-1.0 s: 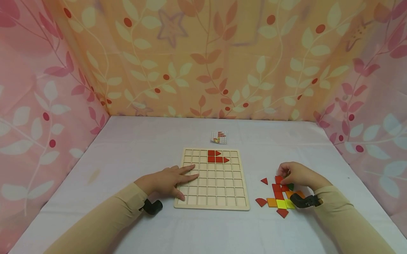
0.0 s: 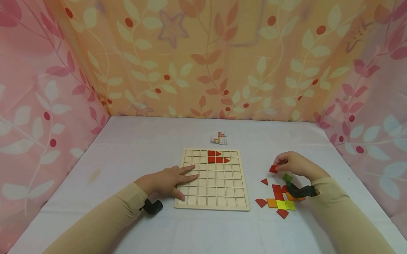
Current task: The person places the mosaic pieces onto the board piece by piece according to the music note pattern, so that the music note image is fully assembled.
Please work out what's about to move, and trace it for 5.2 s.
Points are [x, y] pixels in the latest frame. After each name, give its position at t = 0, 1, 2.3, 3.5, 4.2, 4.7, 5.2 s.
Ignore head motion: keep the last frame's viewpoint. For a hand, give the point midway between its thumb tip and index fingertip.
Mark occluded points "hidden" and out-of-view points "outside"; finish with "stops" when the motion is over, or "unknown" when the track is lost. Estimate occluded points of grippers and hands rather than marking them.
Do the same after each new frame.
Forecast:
red square tile: [273, 169] [233, 159] [211, 166] stops
right hand: [274, 170] [234, 158] [212, 165] [240, 163] [271, 179] [277, 190] [278, 189]

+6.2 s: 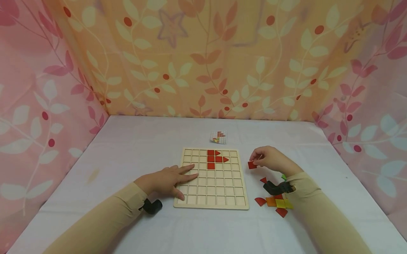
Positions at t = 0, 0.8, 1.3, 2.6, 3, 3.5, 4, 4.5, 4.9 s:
red square tile: [252, 165] [225, 164] [219, 165] stops
right hand: [252, 163] [225, 162] [219, 164] [232, 164] [250, 168] [272, 181] [279, 194] [281, 197] [277, 189]

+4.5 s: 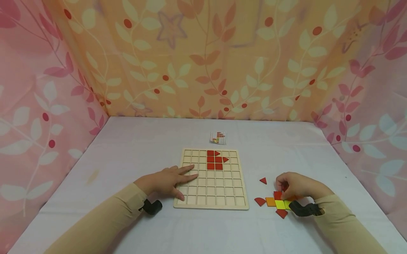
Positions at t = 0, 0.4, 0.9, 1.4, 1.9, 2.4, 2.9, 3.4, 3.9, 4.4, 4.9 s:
red square tile: [278, 195] [275, 189] [256, 168] [236, 164] [227, 166] stops
right hand: [280, 197] [277, 189] [257, 169] [237, 163] [228, 165] [227, 165] [227, 166] [241, 163] [258, 172] [263, 181] [263, 182]

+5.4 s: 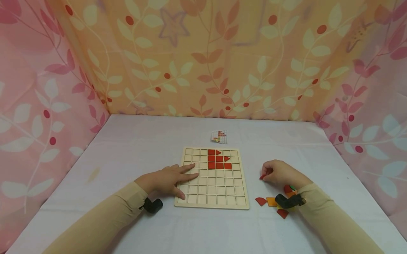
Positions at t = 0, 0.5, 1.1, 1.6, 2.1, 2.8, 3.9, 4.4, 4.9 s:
red triangle tile: [263, 177] [248, 168] [236, 165] stops
right hand: [263, 180] [248, 169] [236, 166] [236, 167] [236, 167] [255, 166] [289, 186] [294, 198] [293, 196]

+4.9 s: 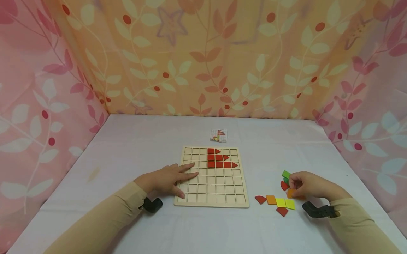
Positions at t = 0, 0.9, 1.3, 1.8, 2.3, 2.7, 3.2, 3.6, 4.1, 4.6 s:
orange square tile: [291, 193] [257, 167] [235, 164] [216, 168] [211, 171] stops
right hand: [292, 194] [258, 167] [236, 163] [217, 166] [212, 170] [211, 171] [212, 170] [225, 166] [254, 165] [279, 170]

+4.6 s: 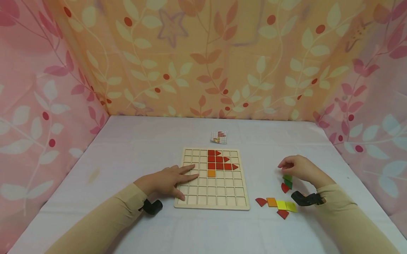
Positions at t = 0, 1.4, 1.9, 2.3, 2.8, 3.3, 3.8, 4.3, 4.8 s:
light green square tile: [287, 177] [282, 176] [254, 170] [233, 171] [217, 177] [211, 181] stops
right hand: [280, 172] [283, 175] [255, 170] [233, 170] [217, 175] [211, 180] [212, 181] [220, 176] [248, 174]

